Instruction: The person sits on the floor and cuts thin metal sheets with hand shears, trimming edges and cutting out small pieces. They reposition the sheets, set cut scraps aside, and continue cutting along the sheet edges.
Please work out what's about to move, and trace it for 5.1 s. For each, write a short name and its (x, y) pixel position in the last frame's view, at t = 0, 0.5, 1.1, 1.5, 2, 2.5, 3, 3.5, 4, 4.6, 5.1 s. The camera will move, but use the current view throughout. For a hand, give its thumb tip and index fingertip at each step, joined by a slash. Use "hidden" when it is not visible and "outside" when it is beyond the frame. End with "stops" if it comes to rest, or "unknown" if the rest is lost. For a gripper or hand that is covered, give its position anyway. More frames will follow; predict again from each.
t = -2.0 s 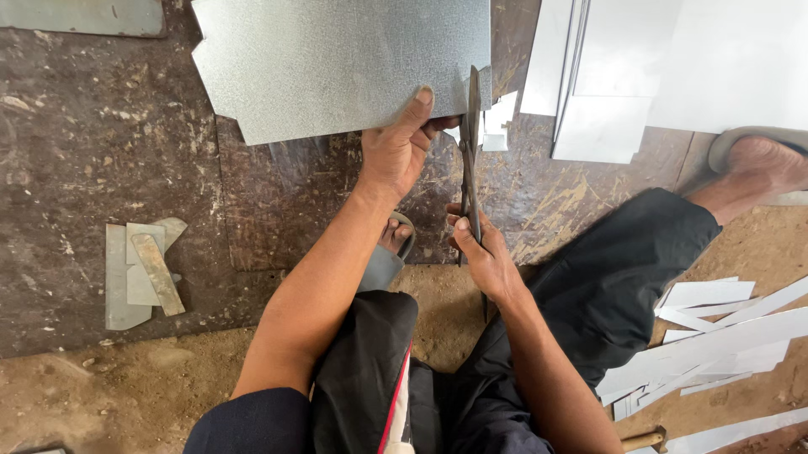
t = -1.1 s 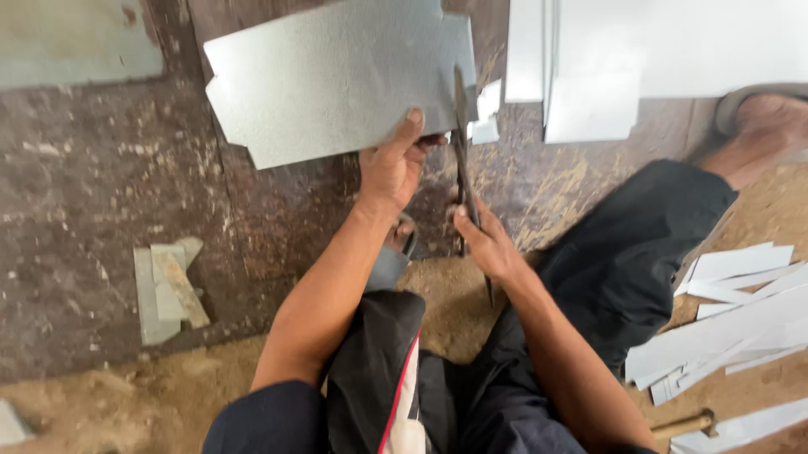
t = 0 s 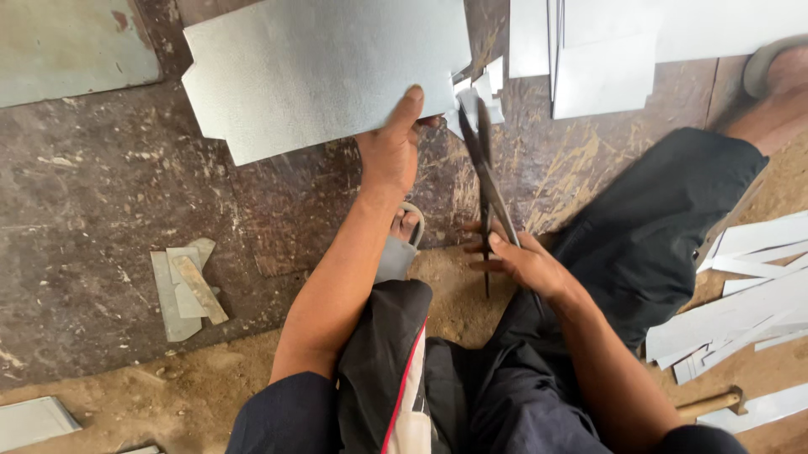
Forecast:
notched metal sheet: (328, 71) (380, 83) (308, 143) (71, 381) outside outside stops
long-handled metal shears: (486, 183) (508, 162) stops
stack of rectangular metal sheets: (611, 23) (611, 23) (611, 23) (611, 23) (611, 23) (611, 23) (611, 23) (611, 23) (620, 1) outside outside
left hand: (416, 104)/(407, 88) (423, 169)/(420, 138) (268, 159)/(270, 155) (68, 413)/(73, 423) outside (91, 409)/outside (411, 177)/(412, 152) (387, 205)/(387, 182) stops
right hand: (492, 230)/(471, 219) (511, 152)/(494, 144) (456, 210)/(461, 207) unknown

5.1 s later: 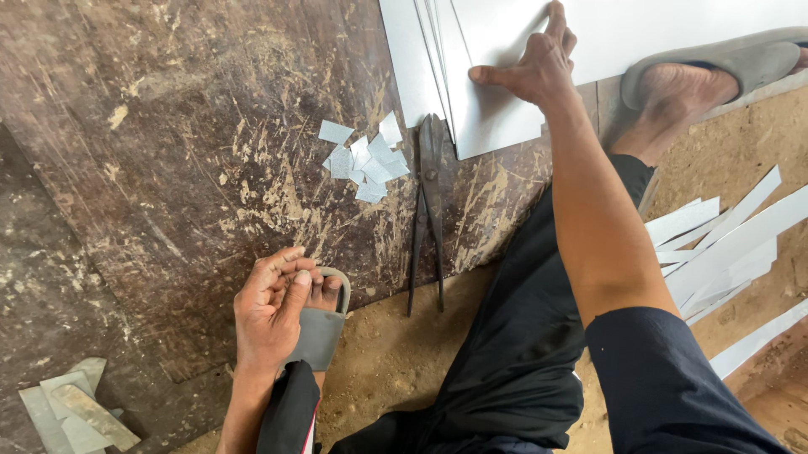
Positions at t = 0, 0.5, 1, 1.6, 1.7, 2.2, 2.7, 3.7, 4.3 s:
stack of rectangular metal sheets: (502, 38) (504, 30) (452, 107) (430, 197) (414, 205) (408, 207) (330, 270) (227, 139) (254, 169)
left hand: (303, 277)/(298, 250) (299, 276)/(292, 252) (316, 202)/(325, 181) (369, 181)/(371, 167) (351, 162)/(363, 155) (250, 265)/(229, 243) (252, 224)/(242, 227) (238, 191)/(205, 161) (247, 232)/(216, 216)
right hand: (466, 73)/(533, 46) (509, 37)/(538, 13) (472, 195)/(483, 199) (454, 262)/(460, 256) (440, 279)/(456, 270) (341, 214)/(335, 200) (309, 201)/(307, 185) (302, 174)/(306, 168) (304, 189)/(325, 158)

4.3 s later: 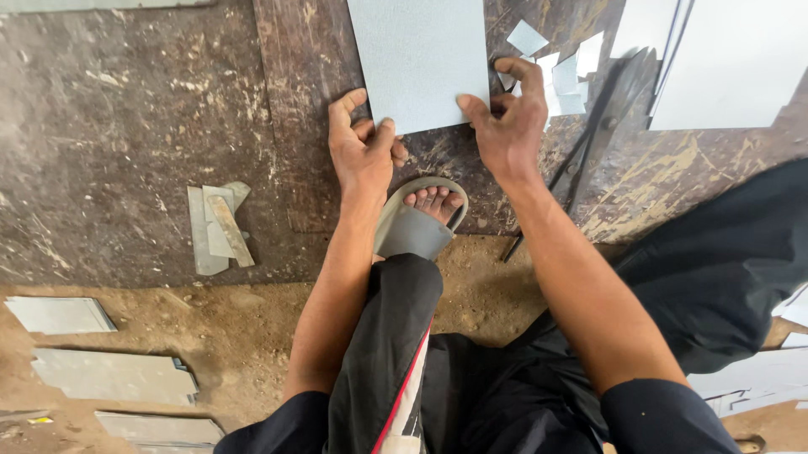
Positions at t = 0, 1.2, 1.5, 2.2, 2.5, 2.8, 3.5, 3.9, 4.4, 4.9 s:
long-handled metal shears: (593, 141) (593, 141) (593, 141) (593, 141) (595, 164) (568, 180) (490, 178) (489, 172) (489, 165) (476, 158)
stack of rectangular metal sheets: (420, 57) (422, 59) (412, 19) outside outside (436, 25) (454, 55) (457, 54) (451, 42) (450, 66)
left hand: (389, 121)/(367, 95) (381, 113)/(385, 108) (382, 111)/(384, 114) (399, 103)/(403, 102) (402, 99)/(403, 96) (404, 106)/(408, 106) (412, 99)/(416, 97) (415, 99)/(418, 100) (415, 96)/(417, 89) (411, 104)/(404, 75)
right hand: (458, 96)/(492, 69) (469, 124)/(490, 70) (481, 134)/(505, 83) (557, 194)/(564, 192) (564, 181)/(566, 181) (552, 235)/(552, 247) (520, 226)/(527, 230) (519, 221)/(534, 240) (512, 209)/(528, 226) (512, 217)/(520, 227)

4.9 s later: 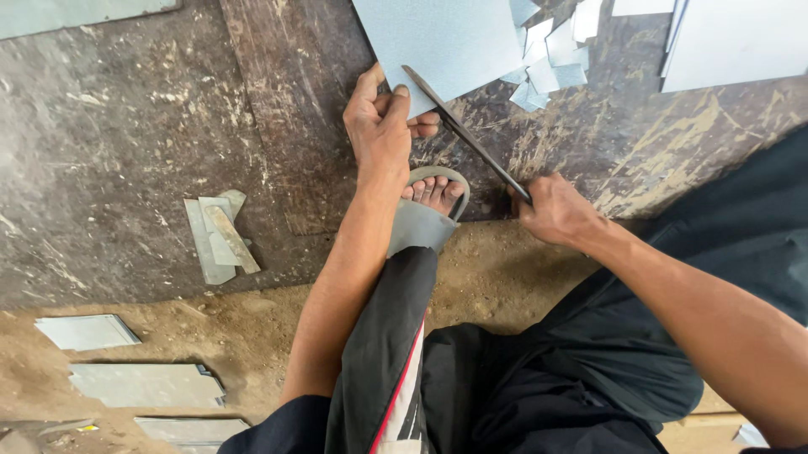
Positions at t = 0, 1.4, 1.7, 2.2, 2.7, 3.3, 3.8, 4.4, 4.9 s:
long-handled metal shears: (473, 141) (509, 155) (506, 146) (508, 136) (503, 136) (518, 167) (495, 156) (502, 138) (509, 141)
stack of rectangular metal sheets: (439, 44) (436, 14) (436, 16) (442, 32) outside (352, 67) (356, 85) (357, 94) (364, 98)
left hand: (402, 90)/(393, 59) (413, 71)/(401, 55) (413, 70)/(400, 54) (412, 71)/(399, 54) (427, 72)/(401, 46) (303, 87)/(281, 32) (309, 89)/(295, 50) (308, 96)/(298, 57) (313, 97)/(295, 53)
right hand: (521, 197)/(531, 207) (491, 207)/(477, 230) (488, 202)/(482, 231) (487, 191)/(479, 214) (484, 183)/(477, 209) (571, 205)/(572, 194) (568, 181)/(615, 186) (549, 167)/(568, 164) (556, 165)/(586, 166)

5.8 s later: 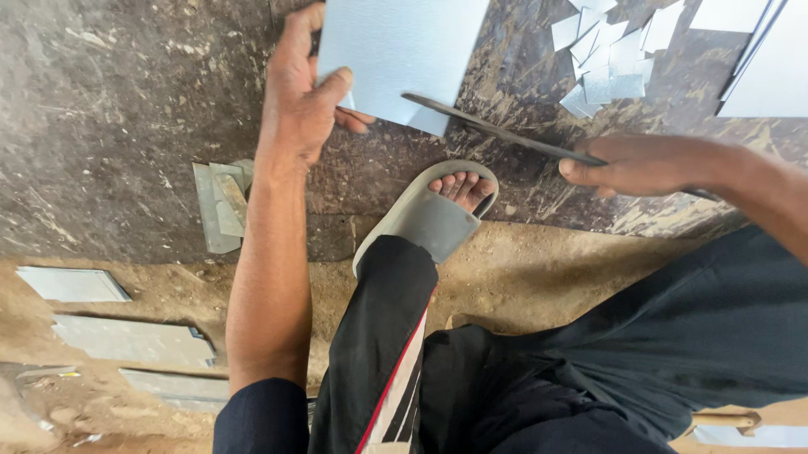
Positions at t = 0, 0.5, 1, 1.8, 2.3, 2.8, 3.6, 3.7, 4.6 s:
long-handled metal shears: (537, 144) (514, 138) (517, 141) (793, 162) (799, 165) stops
stack of rectangular metal sheets: (399, 57) (399, 60) (405, 59) (408, 26) (468, 35) (467, 43) (406, 41) (400, 34) (557, 59)
small metal corner offcut: hidden hidden hidden (444, 112) (520, 92) hidden hidden hidden hidden
left hand: (344, 67)/(327, 7) (351, 72)/(338, 10) (355, 73)/(342, 12) (360, 62)/(346, 8) (421, 66)/(404, 14) (412, 61)/(398, 8) (347, 41)/outside (343, 42)/outside (500, 27)/(493, 6)
right hand: (567, 171)/(615, 184) (558, 169)/(600, 182) (539, 177)/(589, 186) (712, 169)/(745, 165) (520, 110)/(525, 111) (524, 111)/(548, 80) (423, 154)/(417, 123) (414, 147)/(406, 117) (546, 151)/(540, 142)

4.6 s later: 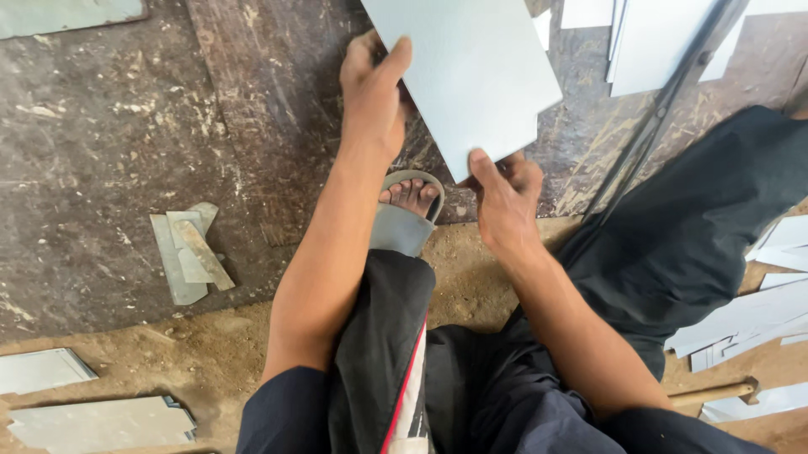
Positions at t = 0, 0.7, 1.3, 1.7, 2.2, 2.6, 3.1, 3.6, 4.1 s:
long-handled metal shears: (663, 107) (663, 107) (663, 107) (663, 107) (663, 107) (659, 118) (650, 149) (503, 137) (460, 135)
stack of rectangular metal sheets: (467, 73) (296, 89) (306, 92) (262, 92) (267, 96) (277, 97) (291, 94) (299, 63) (321, 70)
left hand: (413, 55)/(406, 41) (323, 130)/(344, 115) (393, 141)/(399, 125) (343, 132)/(348, 106) (348, 136)/(352, 115) (366, 126)/(366, 104) (385, 114)/(380, 91) (410, 49)/(410, 30) (423, 61)/(422, 44)
right hand: (476, 151)/(471, 145) (412, 116)/(408, 101) (457, 129)/(439, 117) (403, 134)/(392, 107) (439, 106)/(432, 91) (603, 152)/(638, 170) (623, 171)/(620, 170) (513, 201)/(496, 197) (480, 185)/(475, 168)

